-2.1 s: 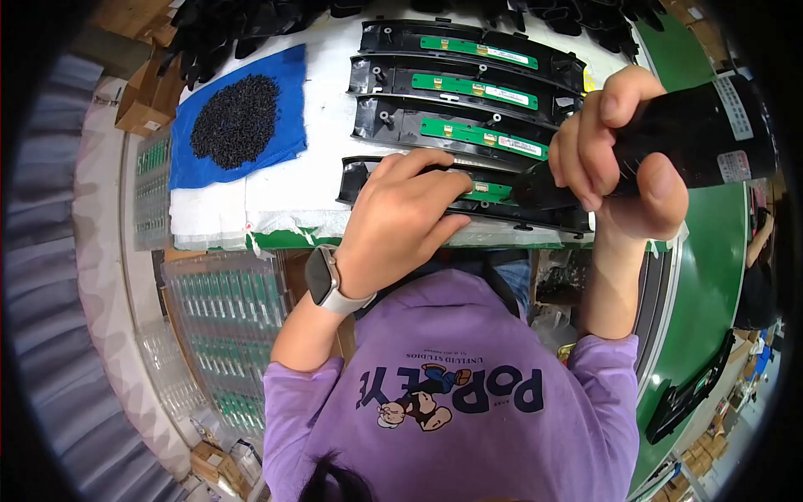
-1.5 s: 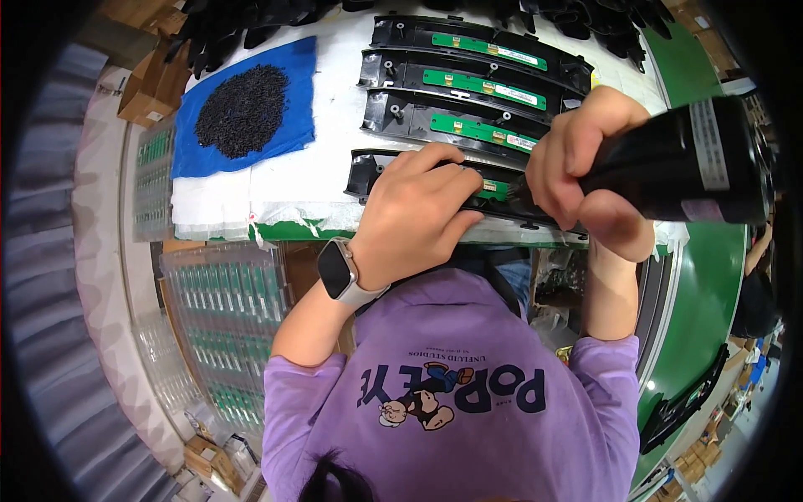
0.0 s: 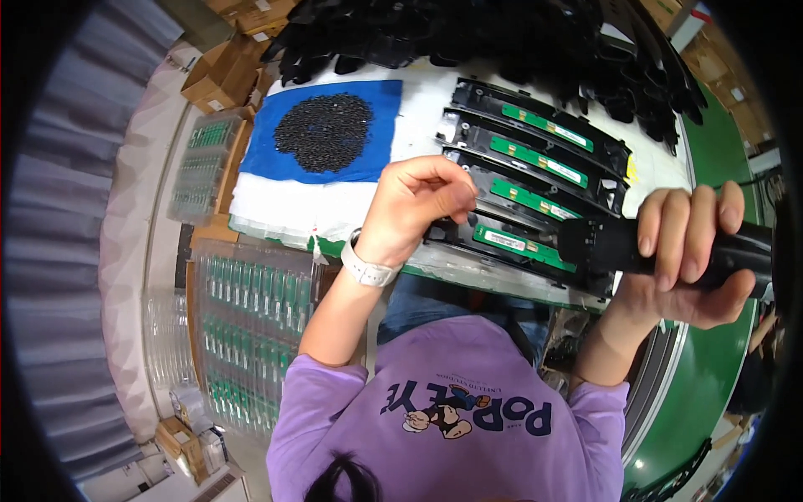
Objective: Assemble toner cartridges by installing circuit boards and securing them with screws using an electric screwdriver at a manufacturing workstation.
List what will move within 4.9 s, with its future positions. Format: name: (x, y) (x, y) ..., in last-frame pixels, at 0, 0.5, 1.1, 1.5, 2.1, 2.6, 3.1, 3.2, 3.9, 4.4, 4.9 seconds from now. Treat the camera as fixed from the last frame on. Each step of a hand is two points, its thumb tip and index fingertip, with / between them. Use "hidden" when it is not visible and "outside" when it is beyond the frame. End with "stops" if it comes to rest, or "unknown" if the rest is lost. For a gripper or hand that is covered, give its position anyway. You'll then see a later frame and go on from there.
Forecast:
black electric screwdriver: (665, 251) (642, 240) (637, 247) (632, 246) (640, 238) (643, 229) (615, 230) (614, 222) (591, 195) (567, 190) (576, 205)
left hand: (468, 191)/(468, 190) (504, 232)/(500, 223) (469, 209)/(475, 199) (478, 196)/(484, 190) (486, 212)/(493, 202) (491, 233)/(500, 217) (475, 242)/(479, 222) (470, 238)/(474, 221) (349, 136)/(320, 125) (326, 125)/(319, 127) (335, 133)/(327, 134)
right hand: (746, 309)/(735, 209) (749, 298)/(737, 215) (677, 280)/(647, 194) (538, 261)/(571, 215) (592, 270)/(588, 207) (723, 255)/(698, 189) (715, 242)/(683, 169) (707, 219)/(671, 146) (574, 213)/(543, 146) (475, 225)/(499, 179) (517, 245)/(513, 179)

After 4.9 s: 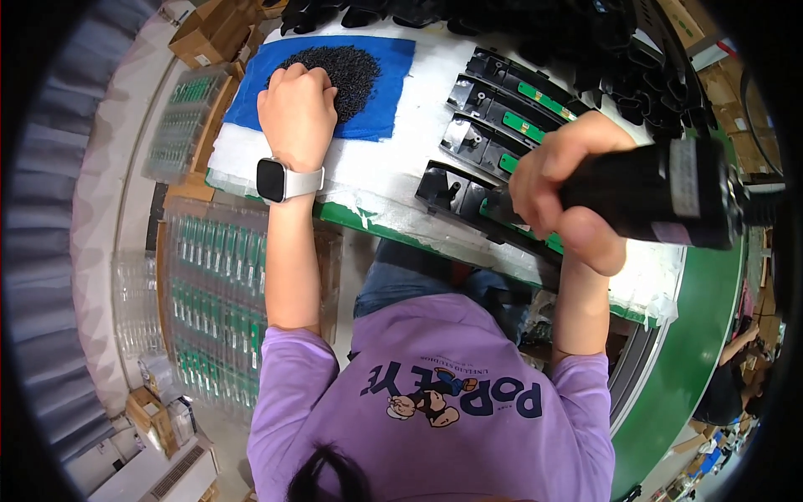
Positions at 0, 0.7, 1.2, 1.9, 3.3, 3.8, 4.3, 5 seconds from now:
black electric screwdriver: (621, 191) (656, 211) (649, 228) (658, 264) (688, 277) (694, 263) (665, 249) (665, 249)
black plastic housing with green circuit board: (508, 218) (508, 218) (508, 218) (508, 218) (521, 228) (522, 229) (522, 229) (527, 235)
black plastic housing with green circuit board: (508, 161) (508, 161) (508, 161) (508, 161) (508, 161) (508, 161) (508, 161) (593, 229)
black plastic housing with green circuit board: (527, 127) (527, 127) (527, 127) (527, 127) (527, 127) (527, 127) (527, 127) (546, 196)
black plastic housing with green circuit board: (546, 99) (546, 99) (546, 99) (546, 99) (546, 99) (546, 99) (553, 109) (551, 179)
left hand: (332, 86)/(322, 87) (369, 81)/(361, 82) (495, 214)/(492, 207) (536, 243)/(528, 237) (513, 254)/(521, 230) (512, 272)/(524, 242) (518, 304)/(533, 263) (518, 265)/(518, 229)
right hand: (559, 223)/(553, 153) (713, 260)/(688, 176) (736, 281)/(728, 209) (735, 311)/(730, 258) (674, 280)/(672, 240) (676, 253)/(692, 238) (600, 147)/(619, 121) (565, 269)/(577, 174)

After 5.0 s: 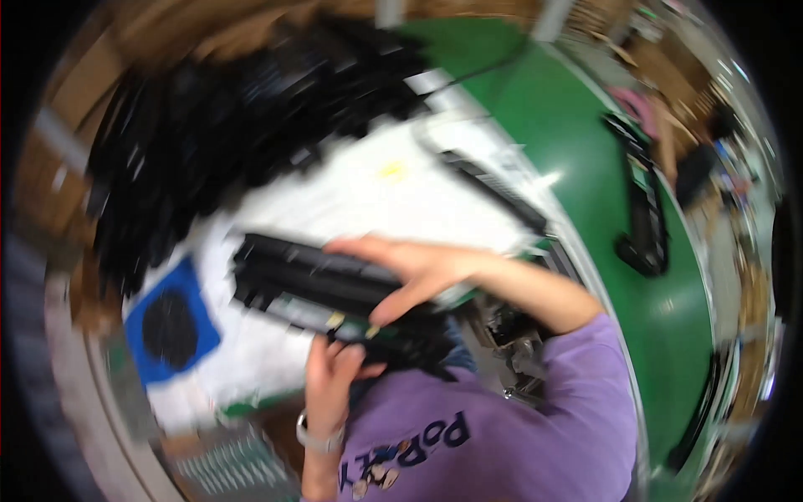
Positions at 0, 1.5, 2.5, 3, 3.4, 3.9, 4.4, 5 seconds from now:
black plastic housing with green circuit board: (336, 326) (680, 377) hidden hidden hidden hidden hidden hidden
black plastic housing with green circuit board: (336, 301) (674, 338) hidden hidden hidden hidden hidden hidden
black plastic housing with green circuit board: (336, 279) (665, 293) hidden hidden hidden hidden hidden hidden
black plastic housing with green circuit board: (336, 257) (664, 238) hidden hidden hidden hidden hidden hidden
black plastic housing with blue-grey buttons: hidden hidden (241, 75) (292, 96) (312, 255) (324, 242) (304, 226) (302, 228)
black plastic housing with blue-grey buttons: hidden hidden hidden (303, 121) (345, 280) (349, 284) (332, 256) (332, 255)
left hand: (357, 347)/(344, 317) (450, 344)/(448, 336) (328, 290)/(322, 291) (228, 272)/(203, 246) (259, 263)/(254, 251) (302, 297)/(283, 270) (282, 279)/(267, 263) (289, 275)/(271, 256)
right hand: (382, 322)/(333, 245) (654, 235)/(668, 223) (205, 73)/(214, 74) (346, 125)/(348, 113) (376, 226)/(367, 219) (383, 232)/(358, 218) (226, 88)/(234, 74) (237, 70)/(252, 55)

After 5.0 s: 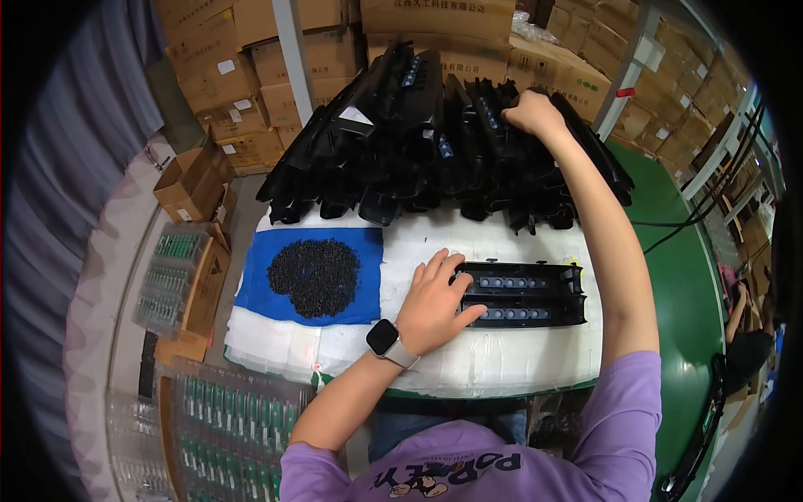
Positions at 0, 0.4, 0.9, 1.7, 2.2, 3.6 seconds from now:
black plastic housing with blue-grey buttons: (512, 280) (517, 285) (532, 283) (532, 283) (513, 270) (479, 325)
black plastic housing with blue-grey buttons: (512, 312) (514, 316) (523, 311) (508, 304) (503, 299) (484, 342)
black plastic housing with blue-grey buttons: (502, 132) (544, 121) (524, 343) (516, 334) (522, 329) (488, 359)
black plastic housing with blue-grey buttons: (523, 141) (566, 132) (519, 378) (512, 367) (516, 363) (489, 377)
left hand: (475, 308)/(468, 284) (473, 307)/(471, 283) (462, 354)/(455, 306) (473, 390)/(471, 340) (478, 380)/(469, 331) outside
right hand: (508, 116)/(517, 111) (566, 120)/(572, 116) (554, 369)/(556, 359) (531, 317)/(532, 300) (543, 294)/(545, 270) (414, 441)/(398, 438)

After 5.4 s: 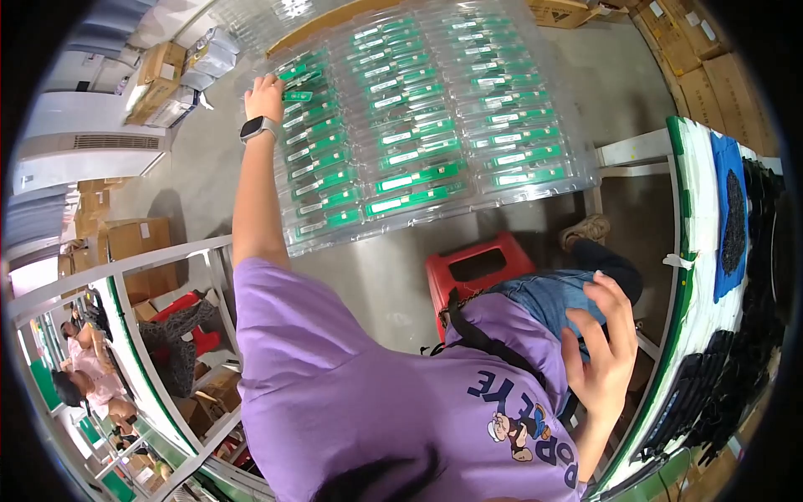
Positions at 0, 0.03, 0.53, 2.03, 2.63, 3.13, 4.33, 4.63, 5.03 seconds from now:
bunch of green circuit boards: (295, 85) (296, 84) (297, 90) (303, 68) (300, 79) (304, 74) (312, 95) (427, 195) (430, 191)
left hand: (273, 97)/(281, 85) (273, 97)/(282, 85) (271, 90)/(277, 75) (275, 74)/(281, 57) (272, 80)/(275, 66) (277, 81)/(281, 69) (281, 92)/(283, 82) (392, 180)/(404, 167) (399, 183)/(411, 166)
right hand: (574, 332)/(581, 314) (573, 331)/(580, 313) (567, 319)/(572, 302) (540, 301)/(546, 286) (537, 300)/(545, 285) (530, 302)/(539, 286) (524, 311)/(530, 293) (520, 325)/(525, 309) (522, 339)/(525, 326)

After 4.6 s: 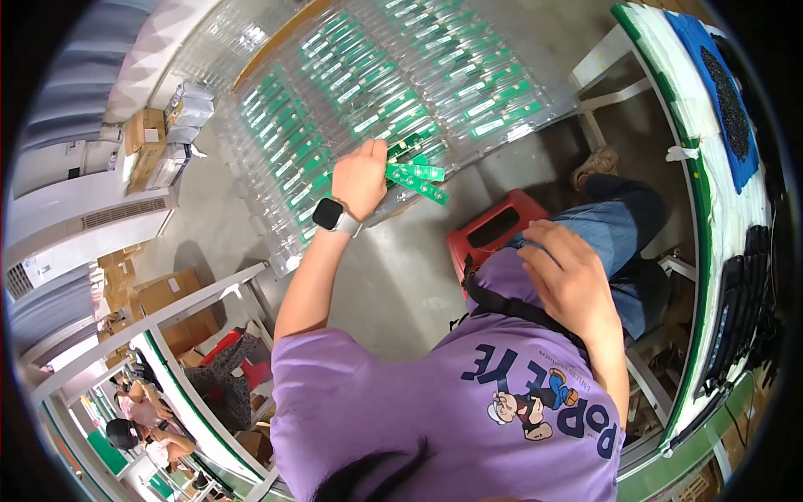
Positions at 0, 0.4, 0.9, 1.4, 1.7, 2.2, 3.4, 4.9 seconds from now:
bunch of green circuit boards: (412, 169) (415, 165) (407, 140) (402, 138) (399, 146) (408, 149) (776, 264) (772, 233)
left hand: (374, 164)/(381, 149) (383, 166)/(389, 147) (396, 165)/(383, 142) (390, 163)/(380, 136) (395, 170)/(380, 153) (396, 174)/(390, 146) (765, 318)/(766, 304) (773, 273)/(764, 277)
right hand: (532, 270)/(530, 251) (541, 285)/(539, 269) (547, 287)/(543, 270) (548, 284)/(546, 268) (549, 281)/(547, 267) (550, 282)/(548, 270) (749, 354)/(751, 356) unknown

